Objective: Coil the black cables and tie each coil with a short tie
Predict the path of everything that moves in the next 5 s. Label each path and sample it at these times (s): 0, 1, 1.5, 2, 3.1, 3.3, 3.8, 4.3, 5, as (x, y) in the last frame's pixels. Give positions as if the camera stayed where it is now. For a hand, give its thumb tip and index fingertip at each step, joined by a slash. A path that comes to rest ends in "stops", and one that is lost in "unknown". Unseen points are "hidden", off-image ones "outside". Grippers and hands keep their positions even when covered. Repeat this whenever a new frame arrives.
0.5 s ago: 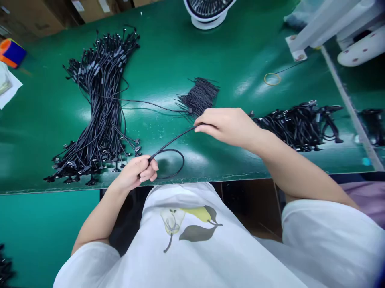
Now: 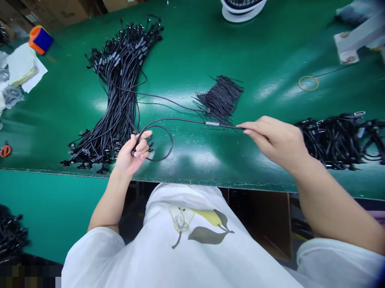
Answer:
black cable with connectors: (164, 128) (173, 141) (178, 138) (182, 152) (194, 166) (197, 171) (201, 169) (175, 147) (174, 141)
left hand: (138, 133)/(147, 133) (166, 139)/(170, 144) (171, 139)/(173, 149) (190, 158)/(186, 160) (195, 163)/(193, 179) (201, 168)/(198, 179) (201, 171)/(201, 175) (176, 145)/(179, 149) (175, 141)/(178, 148)
right hand: (244, 132)/(235, 128) (190, 180)/(196, 182) (189, 131)/(188, 139) (187, 138)/(179, 141) (204, 129)/(190, 146) (197, 135)/(190, 147) (200, 127)/(192, 144) (179, 160)/(178, 154) (196, 151)/(192, 156)

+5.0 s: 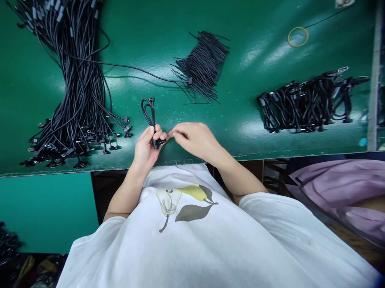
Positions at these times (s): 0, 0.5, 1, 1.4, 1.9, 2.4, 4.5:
black cable with connectors: (151, 122) (177, 129) (183, 132) (184, 137) (170, 128) (170, 124) (161, 118)
short black twist tie: hidden hidden hidden hidden (204, 106) (162, 125) hidden
left hand: (153, 122)/(157, 130) (176, 131)/(181, 133) (185, 139)/(181, 147) (185, 140)/(182, 149) (174, 131)/(175, 137) (167, 128)/(173, 119) (164, 123)/(166, 123)
right hand: (178, 131)/(174, 137) (168, 111)/(171, 125) (174, 124)/(178, 126) (181, 125)/(183, 130) (203, 112)/(203, 113) (174, 131)/(171, 132) unknown

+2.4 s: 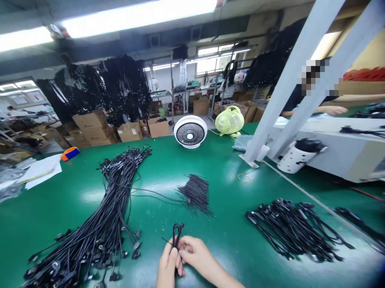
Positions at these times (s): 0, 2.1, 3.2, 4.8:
black cable with connectors: (176, 242) (169, 233) (173, 249) hidden
left hand: (175, 245)/(179, 236) (171, 240)/(172, 240) (171, 250)/(174, 253) (154, 196)/(155, 192)

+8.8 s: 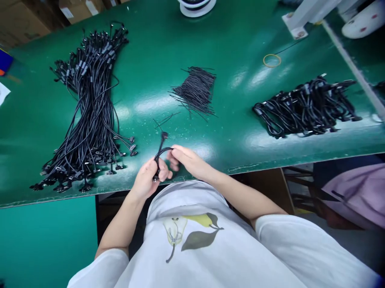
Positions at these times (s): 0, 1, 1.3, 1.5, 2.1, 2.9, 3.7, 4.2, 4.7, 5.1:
black cable with connectors: (161, 155) (179, 171) (182, 172) (184, 170) (166, 159) (180, 157) (176, 149) (171, 146) (169, 147) (174, 153)
short black twist tie: hidden hidden hidden hidden (209, 118) (178, 162) (174, 155) (174, 148) (177, 153) (174, 159)
left hand: (156, 160)/(162, 170) (185, 175)/(186, 180) (184, 172)/(190, 181) (191, 173)/(192, 180) (173, 161)/(176, 164) (181, 163)/(183, 163) (173, 154)/(175, 155) (173, 155)/(177, 157) (186, 169)/(188, 167) (180, 165)/(180, 152)
right hand: (176, 142)/(172, 153) (178, 136)/(168, 154) (184, 129)/(176, 153) (183, 136)/(175, 157) (210, 123)/(210, 124) (178, 169)/(177, 166) (175, 157)/(177, 157) (176, 142)/(177, 149) (179, 148)/(181, 154) (175, 159)/(180, 165)

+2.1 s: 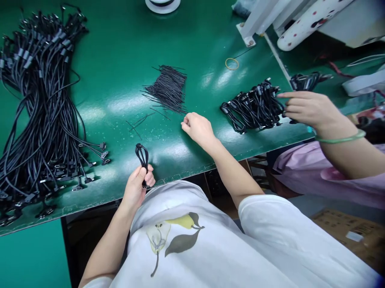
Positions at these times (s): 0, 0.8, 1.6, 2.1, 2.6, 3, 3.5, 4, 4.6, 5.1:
black cable with connectors: (143, 164) (154, 167) (148, 161) (148, 156) (149, 160) (145, 169) (140, 157) (140, 156) (144, 161) hidden
short black twist tie: (183, 118) (155, 166) (150, 159) (149, 153) (153, 158) (150, 165) hidden hidden hidden hidden
left hand: (149, 167)/(153, 168) (158, 167)/(161, 166) (149, 159)/(151, 160) (149, 160)/(153, 162) (163, 174)/(165, 171) (157, 170)/(156, 156) (145, 157)/(155, 144) (139, 157)/(140, 143) (145, 164)/(150, 151) (74, 153)/(72, 144)
right hand: (184, 124)/(184, 125) (155, 174)/(155, 170) (152, 162)/(154, 161) (151, 146)/(154, 154) (154, 152)/(157, 159) (152, 164)/(157, 170) (153, 164)/(151, 151) (154, 166)/(150, 149) (151, 165)/(152, 155) unknown

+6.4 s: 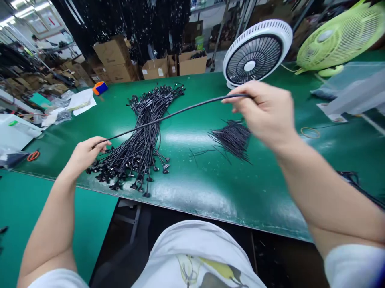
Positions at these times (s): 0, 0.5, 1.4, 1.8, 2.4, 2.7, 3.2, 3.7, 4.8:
black cable with connectors: (165, 117) (183, 126) (202, 176) (178, 158) (198, 174) (203, 172) (202, 185) (210, 198) (197, 177)
left hand: (107, 142)/(110, 146) (145, 155)/(149, 155) (183, 180)/(187, 189) (149, 155)/(158, 152) (197, 177)/(199, 179) (198, 175)/(200, 184) (208, 199)/(203, 185) (210, 195)/(211, 206) (200, 181)/(198, 189)
right hand: (228, 94)/(221, 98) (280, 163)/(269, 151) (233, 165)/(233, 163) (252, 172)/(240, 168) (213, 194)/(213, 203) (215, 164)/(209, 172) (204, 174)/(201, 176) (210, 166)/(203, 173) (252, 163)/(253, 164)

